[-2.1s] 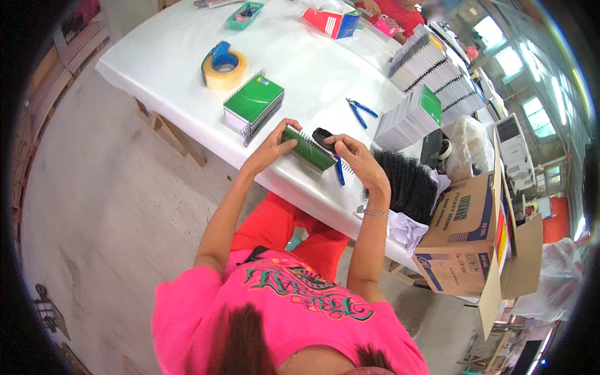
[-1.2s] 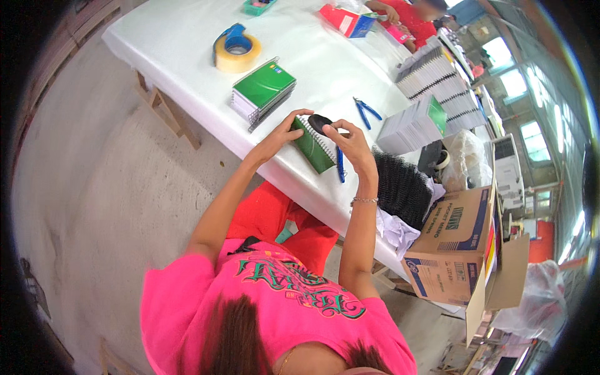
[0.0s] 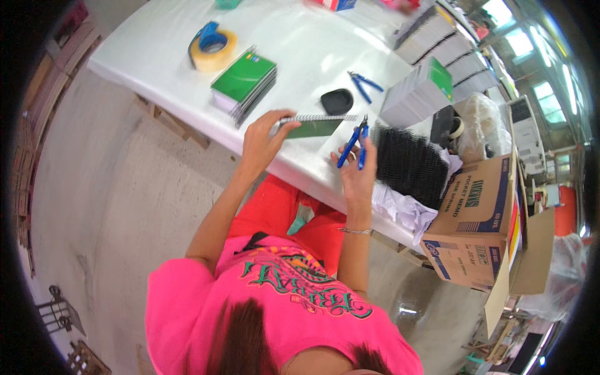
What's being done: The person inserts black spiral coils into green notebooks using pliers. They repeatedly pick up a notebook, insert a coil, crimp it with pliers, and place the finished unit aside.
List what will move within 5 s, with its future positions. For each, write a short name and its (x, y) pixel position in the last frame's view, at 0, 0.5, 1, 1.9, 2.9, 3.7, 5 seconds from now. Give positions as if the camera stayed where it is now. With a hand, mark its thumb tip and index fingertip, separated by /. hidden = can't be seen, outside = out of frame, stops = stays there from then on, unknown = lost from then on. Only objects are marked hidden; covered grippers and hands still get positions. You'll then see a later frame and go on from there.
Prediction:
green spiral notebook: (312, 128) (307, 126) (312, 122) (313, 122) (242, 71) stops
green spiral notebook: (441, 78) (441, 78) (441, 78) (441, 78) (441, 78) (439, 75) (298, 140)
blue-handled pliers: (356, 142) (315, 149) (300, 152) (299, 162) (339, 139) (340, 144) (340, 144)
left hand: (294, 123)/(290, 115) (294, 123)/(292, 116) (292, 128)/(293, 118) (288, 130)/(292, 122) (220, 70)/(210, 72) (207, 77)/(204, 72) (317, 152)/(302, 129)
right hand: (366, 138)/(353, 132) (300, 156)/(320, 127) (294, 164)/(306, 130) (297, 152)/(288, 147) (332, 144)/(352, 130) (443, 86)/(443, 94) (416, 178)/(430, 174)

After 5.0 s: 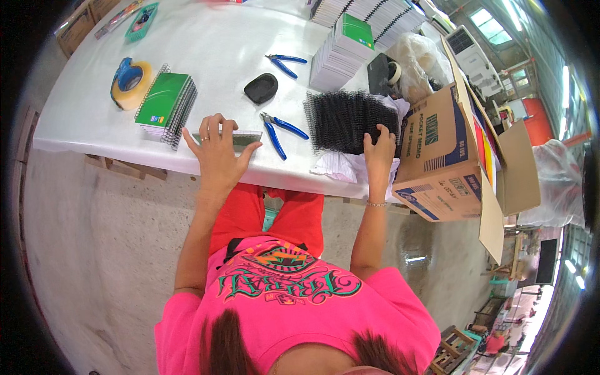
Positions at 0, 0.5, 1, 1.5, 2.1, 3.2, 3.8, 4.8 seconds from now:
black spiral coil: hidden hidden hidden hidden (390, 124) (275, 136) stops
left hand: (256, 144)/(234, 128) (261, 138)/(239, 129) (261, 138)/(241, 128) (259, 136)/(242, 128) (260, 137)/(243, 128) (260, 137)/(254, 129) (260, 138)/(255, 129) (254, 133)/(259, 115)
right hand: (367, 133)/(379, 125) (370, 136)/(378, 130) (369, 132)/(378, 127) (370, 134)/(377, 133) (387, 126)/(388, 123) (272, 137)/(269, 131) (269, 138)/(269, 132) (265, 128)/(269, 125)

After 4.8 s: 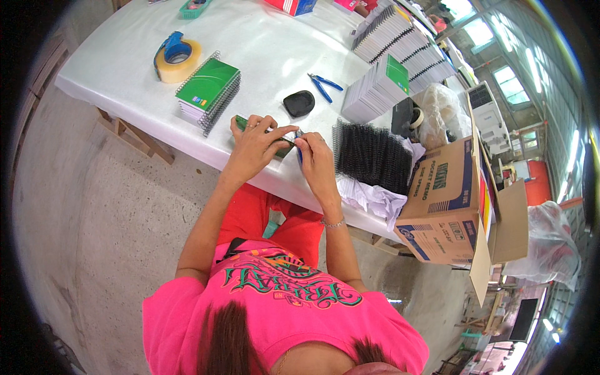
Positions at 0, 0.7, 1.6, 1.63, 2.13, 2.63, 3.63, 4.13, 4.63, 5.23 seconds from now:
green spiral notebook: (263, 137) (269, 141) (269, 138) (269, 137) (270, 138) (270, 138) (270, 139) (268, 138) (273, 132) (276, 130)
blue-handled pliers: (300, 145) (300, 145) (304, 145) (303, 144) (314, 141) (314, 141) (314, 141) (314, 141) (318, 129) (318, 130)
black rubber pad: (299, 103) (299, 103) (299, 103) (299, 103) (301, 107) (310, 126) (294, 133) (283, 126) (296, 114) (296, 114)
black spiral coil: (302, 150) (314, 179) (315, 170) (315, 169) (312, 164) (311, 163) (291, 151) (281, 142) (278, 122) (282, 119)
left hand: (285, 143)/(294, 128) (274, 149)/(259, 120) (277, 145)/(261, 117) (277, 145)/(260, 117) (277, 145)/(262, 116) (276, 145)/(262, 116) (279, 152)/(253, 92) (279, 153)/(255, 94) (270, 129)/(251, 107) (257, 124)/(258, 117)
right hand: (297, 141)/(301, 140) (300, 125)/(302, 121) (300, 155)/(309, 126) (300, 156)/(310, 128) (298, 125)/(304, 110) (326, 129)/(318, 131) (300, 139)/(305, 136) (287, 136)/(295, 128) (307, 118)/(322, 112) (312, 128)/(330, 114)

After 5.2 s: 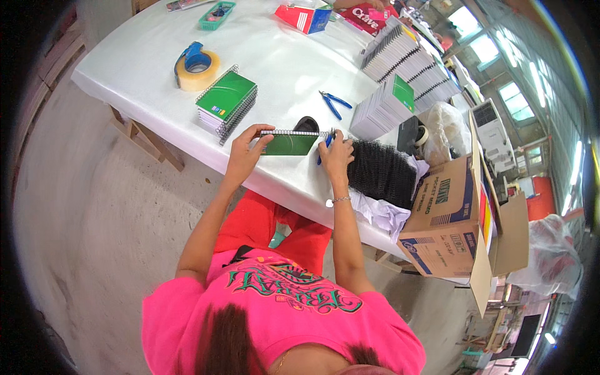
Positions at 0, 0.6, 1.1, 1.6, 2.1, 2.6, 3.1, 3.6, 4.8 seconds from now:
green spiral notebook: (289, 143) (292, 147) (292, 146) (301, 140) (309, 136) (300, 133) (233, 70) (215, 74) (232, 94)
blue-handled pliers: (328, 145) (334, 165) (303, 179) (316, 169) (298, 167) (297, 181) (318, 159) (316, 162) (324, 156)
black spiral coil: (295, 133) (299, 139) (298, 138) (311, 131) (315, 127) (309, 128) (237, 48) (226, 60) hidden
left hand: (271, 136)/(273, 130) (273, 138)/(274, 130) (272, 140)/(274, 135) (284, 140)/(285, 129) (278, 138)/(288, 124) (276, 141)/(286, 124) (210, 63)/(209, 52) (212, 38)/(225, 34) (247, 101)/(257, 80)
right hand: (322, 144)/(339, 131) (363, 160)/(341, 140) (319, 177)/(290, 157) (287, 186)/(321, 141) (280, 184)/(300, 142) (304, 175)/(285, 160) (302, 165)/(327, 150) (304, 165)/(320, 153) (318, 161)/(331, 151)

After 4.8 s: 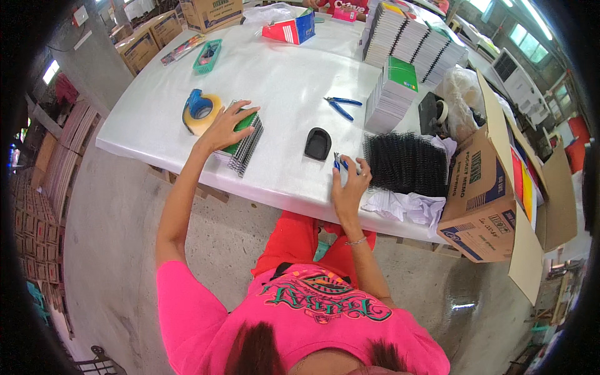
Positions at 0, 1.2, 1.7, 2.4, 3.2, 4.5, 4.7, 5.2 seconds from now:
green spiral notebook: (403, 73) (403, 75) (364, 104) (302, 177) stops
black spiral coil: hidden hidden hidden hidden (429, 180) (342, 179) stops
left hand: (254, 131)/(257, 109) (341, 169)/(339, 149) (318, 151)/(313, 131) (292, 174)/(297, 166) (324, 185)/(304, 169) (326, 182)/(310, 170) stops
right hand: (338, 169)/(348, 156) (411, 84)/(412, 84) (379, 126)/(384, 114) (418, 173)/(426, 168) (429, 174)/(428, 176) (337, 181)/(338, 173) (337, 182)/(336, 173) (332, 176)/(335, 172)

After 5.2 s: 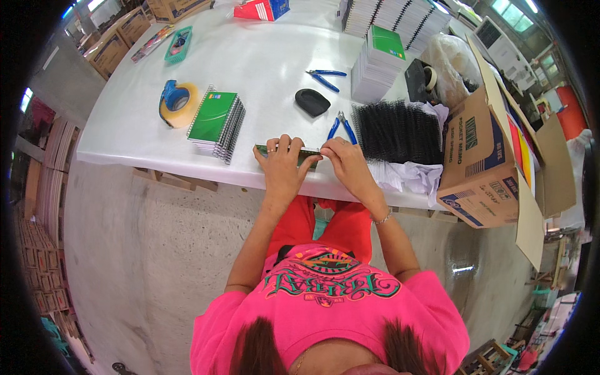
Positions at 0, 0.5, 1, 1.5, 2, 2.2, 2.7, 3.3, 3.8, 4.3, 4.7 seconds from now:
green spiral notebook: (289, 155) (287, 157) (284, 154) (285, 143) (288, 144) (288, 145) (288, 147) (288, 146) (294, 141) (290, 150) (288, 150)
black rubber pad: (312, 102) (312, 102) (310, 103) (315, 99) (320, 117) (315, 132) (316, 142) (319, 138) (306, 129) (314, 136) (300, 131)
black spiral coil: (330, 155) (332, 159) (340, 159) (334, 155) (335, 156) (336, 160) (332, 165) (323, 159) (325, 159) (326, 160) (317, 156)
left hand: (314, 157)/(298, 147) (295, 155)/(279, 138) (288, 154)/(272, 141) (290, 146)/(273, 129) (298, 148)/(274, 125) (298, 150)/(274, 126) (301, 156)/(269, 115) (301, 156)/(266, 114) (293, 146)/(273, 119) (280, 149)/(270, 133) (275, 144)/(271, 126)
right hand: (323, 151)/(326, 147) (319, 153)/(320, 155) (313, 121)/(315, 100) (311, 113)/(315, 103) (344, 116)/(326, 122) (333, 131)/(326, 135) (336, 144)/(339, 141) (327, 146)/(334, 143) (310, 137)/(324, 133) (327, 134)/(328, 134) (307, 143)/(315, 140)

